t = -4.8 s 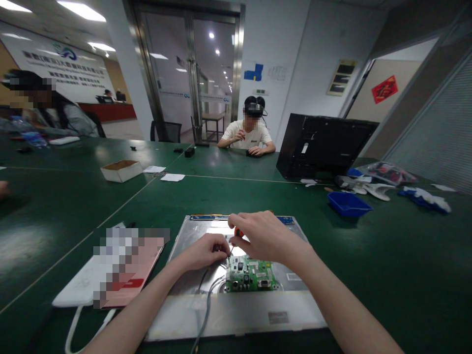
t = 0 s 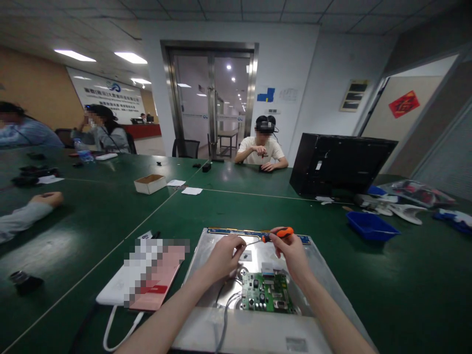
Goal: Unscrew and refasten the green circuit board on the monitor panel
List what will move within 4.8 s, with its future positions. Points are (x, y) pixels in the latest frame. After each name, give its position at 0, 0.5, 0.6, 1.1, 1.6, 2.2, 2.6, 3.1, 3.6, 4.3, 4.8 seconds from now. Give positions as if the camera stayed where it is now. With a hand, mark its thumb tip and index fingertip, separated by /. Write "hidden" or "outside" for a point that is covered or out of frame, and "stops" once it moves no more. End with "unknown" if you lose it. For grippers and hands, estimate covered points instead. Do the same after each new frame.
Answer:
orange and black screwdriver: (271, 236) (275, 243) (274, 247) (271, 249) (271, 249) (263, 251) (260, 250) (247, 243) (248, 249) stops
left hand: (242, 248)/(245, 251) (242, 250)/(243, 251) (244, 253)/(244, 255) (247, 268)/(248, 266) (243, 269)/(246, 270) (241, 272)/(244, 272) stops
right hand: (269, 234)/(272, 233) (273, 243)/(280, 225) (271, 245)/(277, 225) (267, 249)/(273, 227) (267, 250)/(272, 229) (259, 252)/(267, 232) (256, 251)/(262, 233) (235, 239)/(246, 240) (238, 247)/(249, 246) (250, 250)/(248, 242) (251, 253)/(248, 243)

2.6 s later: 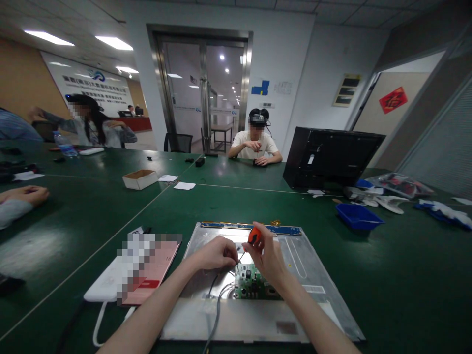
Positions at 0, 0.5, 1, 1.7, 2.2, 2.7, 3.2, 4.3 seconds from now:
orange and black screwdriver: (251, 242) (239, 236) (240, 242) stops
right hand: (248, 243)/(253, 226) (226, 232)/(238, 233) (230, 240)/(241, 239) (242, 243)/(239, 235) (242, 246)/(239, 236) stops

